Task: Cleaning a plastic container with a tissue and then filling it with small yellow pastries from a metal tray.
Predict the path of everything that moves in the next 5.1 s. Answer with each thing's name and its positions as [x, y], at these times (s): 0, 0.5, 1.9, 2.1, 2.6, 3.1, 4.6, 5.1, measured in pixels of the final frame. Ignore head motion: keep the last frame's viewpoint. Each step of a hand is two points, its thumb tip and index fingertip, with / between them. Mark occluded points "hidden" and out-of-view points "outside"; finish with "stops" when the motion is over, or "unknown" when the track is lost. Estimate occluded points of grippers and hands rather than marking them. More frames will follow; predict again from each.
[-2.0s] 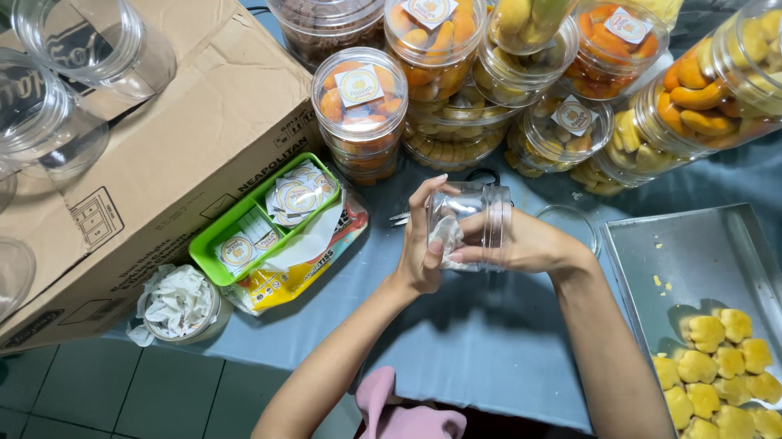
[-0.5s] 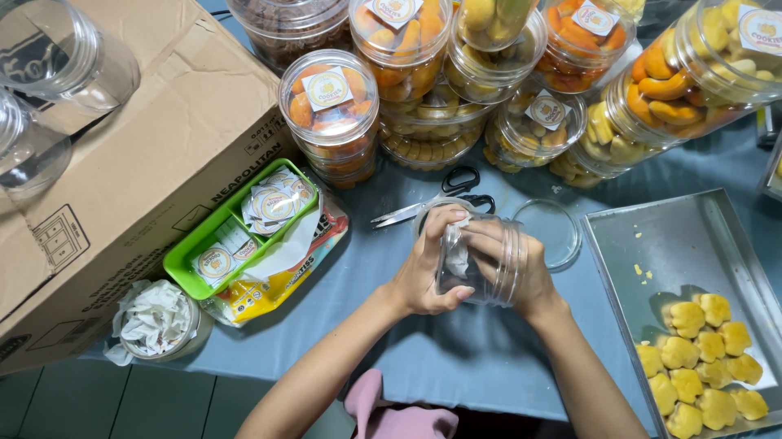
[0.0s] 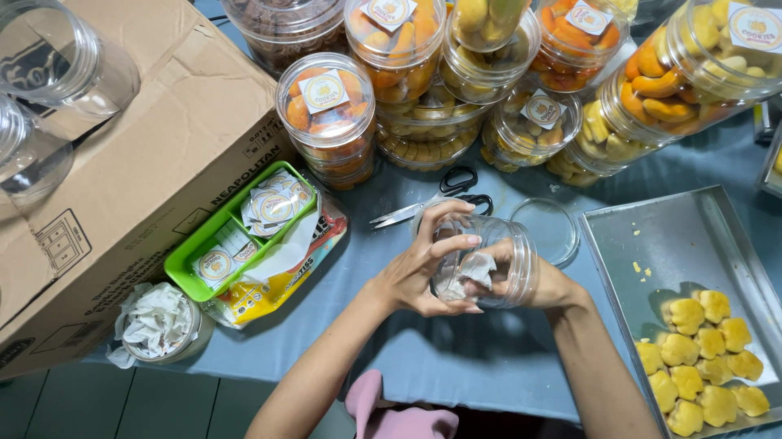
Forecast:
clear plastic jar: [481, 261] [464, 249] [430, 243] [434, 249] [435, 262] [438, 275] [156, 101] [156, 101]
clear plastic lid: [544, 232] [544, 232] [540, 234] [497, 263] [467, 265] [464, 276] [127, 75] [127, 75]
crumpled white tissue: [470, 273] [518, 237] [474, 184] stops
clear plastic jar: outside outside outside outside outside outside outside [425, 266]
clear plastic lid: hidden hidden hidden hidden hidden hidden outside [453, 269]
left hand: [479, 313]/[480, 238] [473, 301]/[437, 235] [385, 249]/[401, 205] [407, 258]/[410, 214] [420, 274]/[420, 224] [451, 331]/[409, 251] outside [459, 315]/[458, 261]
right hand: [463, 291]/[466, 291] [528, 238]/[515, 214] [518, 272]/[537, 185] [485, 309]/[495, 211] [463, 312]/[465, 213] [469, 322]/[497, 204] [481, 246]/[483, 216] [451, 317]/[451, 199]

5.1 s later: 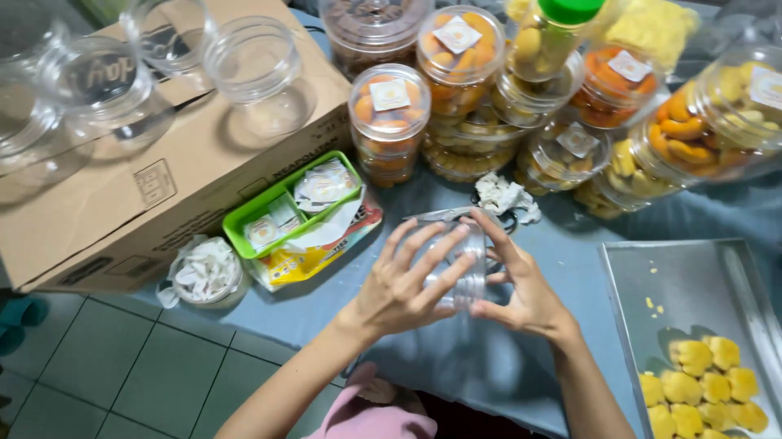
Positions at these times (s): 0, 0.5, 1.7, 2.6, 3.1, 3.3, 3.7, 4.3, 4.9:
crumpled white tissue: [506, 198] [506, 198] [506, 198] [506, 198] [506, 198] [506, 198] [494, 203] [531, 244] [442, 288]
clear plastic jar: [447, 262] [478, 252] [451, 267] [462, 251] [412, 235] [416, 235] [434, 249] [443, 245] [469, 274]
clear plastic lid: [474, 262] [506, 258] [470, 278] [490, 264] [430, 288] [404, 276] stops
left hand: [473, 305]/[479, 256] [481, 297]/[473, 233] [445, 221]/[472, 238] [427, 225]/[452, 199] [353, 228]/[382, 184] [361, 230]/[393, 185] [380, 240]/[413, 193] [389, 236]/[423, 193] [433, 270]/[465, 225]
right hand: [465, 310]/[478, 209] [488, 287]/[501, 214] [465, 309]/[432, 302] [470, 299]/[474, 266] [419, 324]/[437, 256] [453, 254]/[472, 212] [487, 212]/[493, 209] [531, 251]/[539, 242] [441, 285]/[439, 275]

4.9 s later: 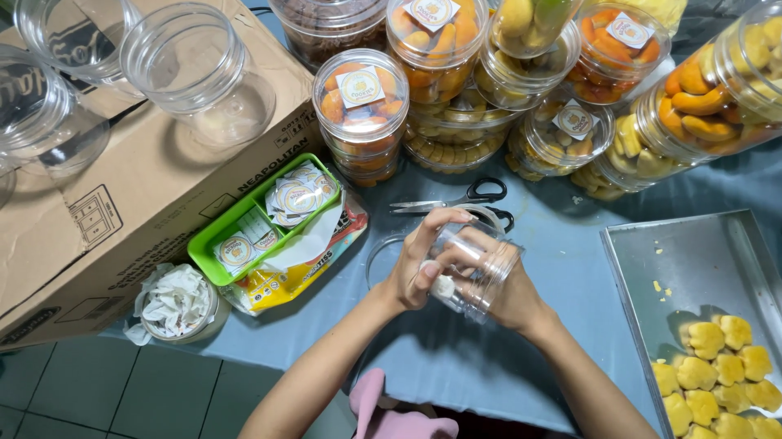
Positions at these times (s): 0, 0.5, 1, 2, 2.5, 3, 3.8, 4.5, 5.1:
crumpled white tissue: [442, 285] [444, 267] [442, 287] [457, 244] [479, 298] [567, 208] hidden hidden [519, 257]
clear plastic jar: [472, 270] [463, 258] [461, 258] [484, 266] [492, 272] [470, 232] [523, 278] [521, 256] [510, 279]
left hand: [433, 270]/[463, 215] [421, 255]/[453, 202] [424, 278]/[448, 216] [494, 324]/[472, 238] [490, 316]/[479, 264] [445, 271]/[429, 183] [519, 324]/[521, 257] [520, 300]/[521, 240] [508, 240]/[521, 236]
right hand: [441, 281]/[438, 271] [467, 263]/[456, 254] [467, 300]/[436, 291] [459, 258]/[465, 259] [474, 298]/[453, 296] [559, 224]/[557, 210] [485, 302]/[481, 296] [513, 257]/[499, 248] [511, 271]/[508, 275]

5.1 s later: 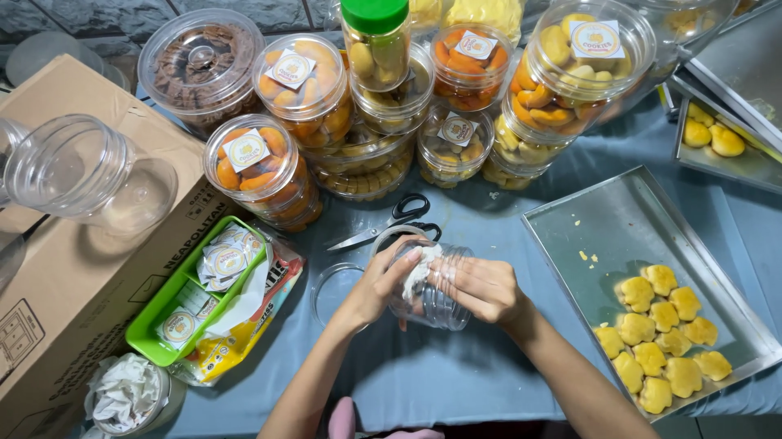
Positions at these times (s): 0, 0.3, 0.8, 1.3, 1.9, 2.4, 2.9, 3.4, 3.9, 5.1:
crumpled white tissue: [419, 268] [409, 260] [423, 253] [436, 247] [428, 264] [445, 290] [502, 215] [422, 242] [437, 270] [414, 298]
clear plastic jar: [434, 287] [431, 290] [451, 282] [449, 281] [447, 278] [454, 266] [398, 262] [409, 260] [367, 246] [436, 274]
left hand: [419, 252]/[439, 243] [429, 274]/[437, 237] [465, 326]/[456, 258] [463, 328]/[433, 248] [460, 323]/[428, 244] [459, 312]/[444, 256] [337, 289]/[371, 197] [410, 305]/[391, 216] [381, 299]/[339, 218] [441, 319]/[422, 239]
right hand: [427, 281]/[429, 284] [429, 278]/[418, 276] [429, 281]/[428, 287] [434, 264]/[435, 264] [420, 270]/[428, 266] [443, 286]/[438, 292] [500, 229]/[499, 213] [440, 263]/[434, 260] [456, 275]/[455, 274] [421, 295]/[411, 291]

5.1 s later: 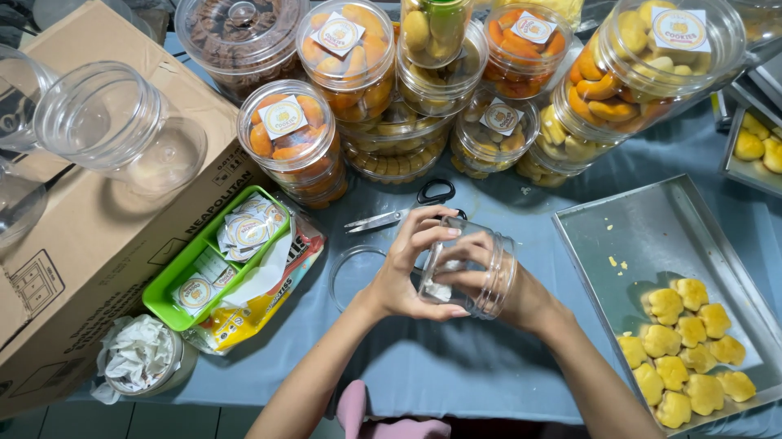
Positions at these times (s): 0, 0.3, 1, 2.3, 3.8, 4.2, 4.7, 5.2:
crumpled white tissue: [437, 290] [441, 266] [438, 291] [444, 257] hidden [432, 298] [438, 282] [444, 265]
clear plastic jar: [467, 268] [460, 259] [470, 272] [473, 276] [471, 276] [470, 283] [469, 277] [468, 287]
left hand: [467, 315]/[455, 231] [468, 307]/[452, 230] [474, 318]/[472, 259] [440, 289]/[463, 243] [437, 280]/[459, 235] [457, 323]/[452, 229] [465, 322]/[458, 243] [469, 319]/[466, 234]
right hand: [445, 288]/[435, 284] [449, 276]/[451, 267] [453, 288]/[442, 290] [459, 255]/[455, 259] [449, 260]/[447, 254] [443, 311]/[440, 308] [447, 318]/[443, 275] [457, 299]/[444, 286]

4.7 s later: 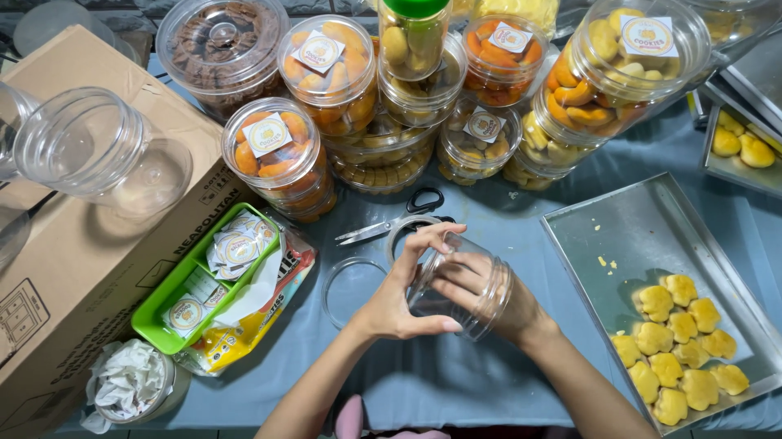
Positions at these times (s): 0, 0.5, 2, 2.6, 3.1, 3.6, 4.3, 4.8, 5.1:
crumpled white tissue: [431, 291] [436, 274] [462, 236] [422, 276] [466, 240] [471, 246] [419, 279] [435, 327] [452, 322]
clear plastic jar: [461, 285] [461, 295] [441, 280] [415, 254] [413, 257] [387, 245] [453, 297] [462, 302] [464, 299]
left hand: [459, 331]/[449, 252] [463, 327]/[456, 242] [478, 300]/[457, 231] [432, 274]/[431, 280] [456, 276]/[421, 289] [329, 270]/[329, 213] [427, 296]/[437, 248] [470, 348]/[455, 292] [457, 341]/[441, 279]
right hand: [442, 326]/[436, 283] [451, 308]/[437, 295] [469, 242]/[463, 242] [447, 306]/[427, 289] [464, 252]/[461, 255] [483, 246]/[474, 245] [440, 316]/[431, 295] [426, 319]/[441, 321] [475, 314]/[437, 313]

